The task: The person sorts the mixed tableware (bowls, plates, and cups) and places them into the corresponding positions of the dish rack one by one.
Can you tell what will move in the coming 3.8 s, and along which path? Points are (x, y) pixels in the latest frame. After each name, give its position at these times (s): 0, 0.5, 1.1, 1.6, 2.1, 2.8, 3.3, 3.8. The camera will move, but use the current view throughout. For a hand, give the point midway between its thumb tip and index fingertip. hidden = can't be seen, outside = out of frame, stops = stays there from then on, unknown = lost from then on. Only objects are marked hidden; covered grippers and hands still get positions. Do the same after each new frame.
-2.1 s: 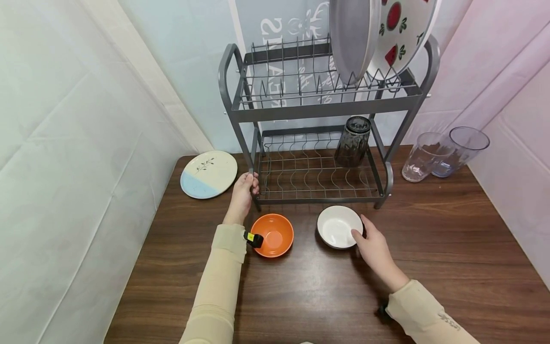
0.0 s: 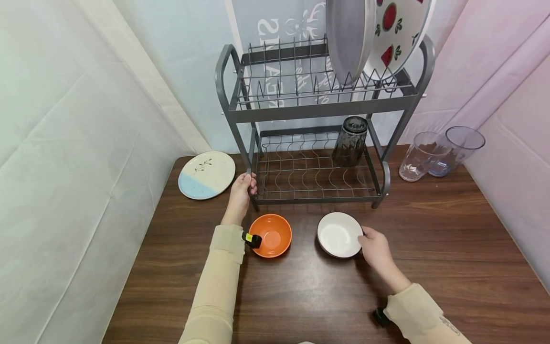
white ribbed bowl: (339, 235) (343, 239) (345, 238) (335, 239) (331, 242) (326, 239) (321, 236) (321, 239)
left hand: (255, 175) (254, 174) (261, 194) (307, 225) (326, 238) (319, 232) (314, 229) (314, 232)
right hand: (365, 235) (366, 241) (371, 241) (356, 243) (351, 249) (348, 246) (376, 218) (410, 151)

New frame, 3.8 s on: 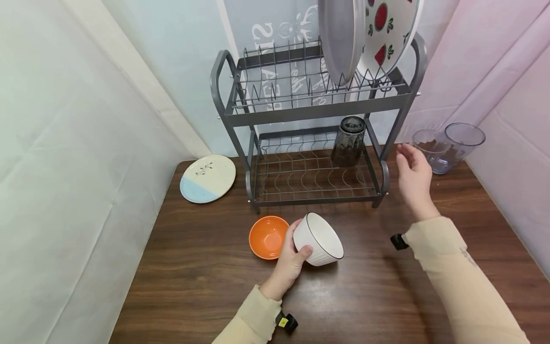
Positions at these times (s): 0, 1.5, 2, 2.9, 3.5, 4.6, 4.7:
white ribbed bowl: (319, 240) (351, 174) (356, 171) (361, 168) stops
left hand: (311, 232) (354, 168) (359, 167) (365, 164) (365, 162) (362, 169) (360, 168)
right hand: (407, 149) (392, 139) stops

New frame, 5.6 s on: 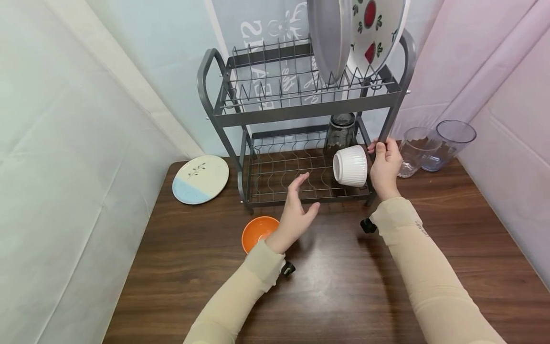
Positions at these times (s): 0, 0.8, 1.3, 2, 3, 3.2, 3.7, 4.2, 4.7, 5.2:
left hand: (316, 189) (218, 193) (202, 206) (196, 207) (197, 200) (197, 202) (200, 204) (195, 204) (193, 206) (192, 209)

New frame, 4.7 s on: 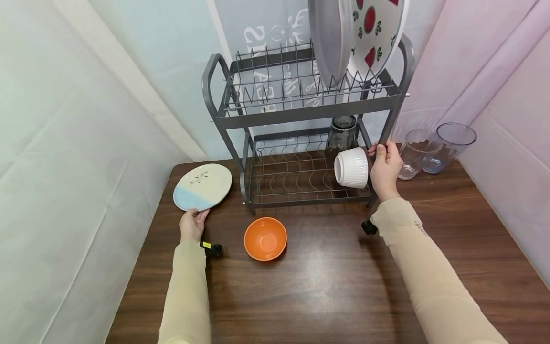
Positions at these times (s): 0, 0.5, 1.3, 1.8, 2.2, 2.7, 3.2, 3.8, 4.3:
cream and blue plate with leaf sprig: (203, 187) (203, 186) (204, 196) (206, 202) (210, 205) (217, 207) (224, 206) (245, 192) (259, 186)
left hand: (196, 207) (195, 210) (190, 224) (192, 234) (195, 238) (202, 240) (208, 239) (228, 224) (239, 218)
right hand: (382, 142) (384, 143) (383, 142) (382, 142) (385, 141) (323, 196) (282, 230) (279, 218) (288, 209)

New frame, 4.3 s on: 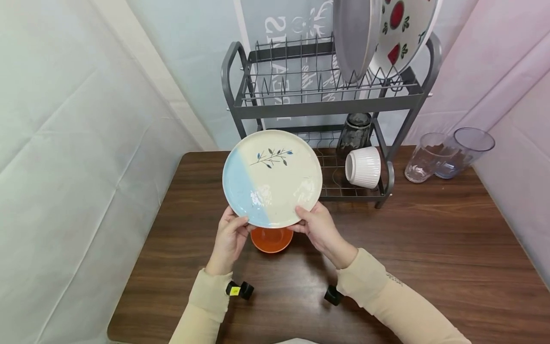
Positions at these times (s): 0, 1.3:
cream and blue plate with leaf sprig: (272, 179) (320, 163)
left hand: (250, 210) (258, 165)
right hand: (299, 204) (345, 192)

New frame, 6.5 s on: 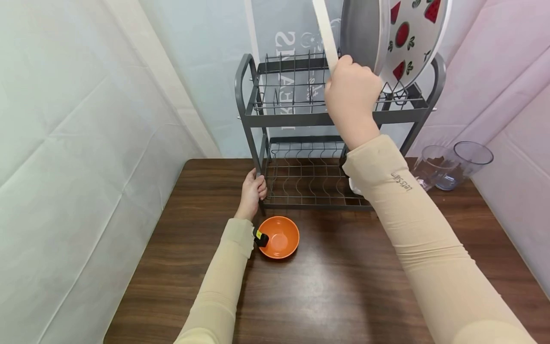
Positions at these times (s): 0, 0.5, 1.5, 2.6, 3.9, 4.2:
cream and blue plate with leaf sprig: (326, 33) (318, 37) (322, 49) stops
right hand: (347, 71) (340, 80) (353, 158) (426, 176) (440, 175) (436, 174)

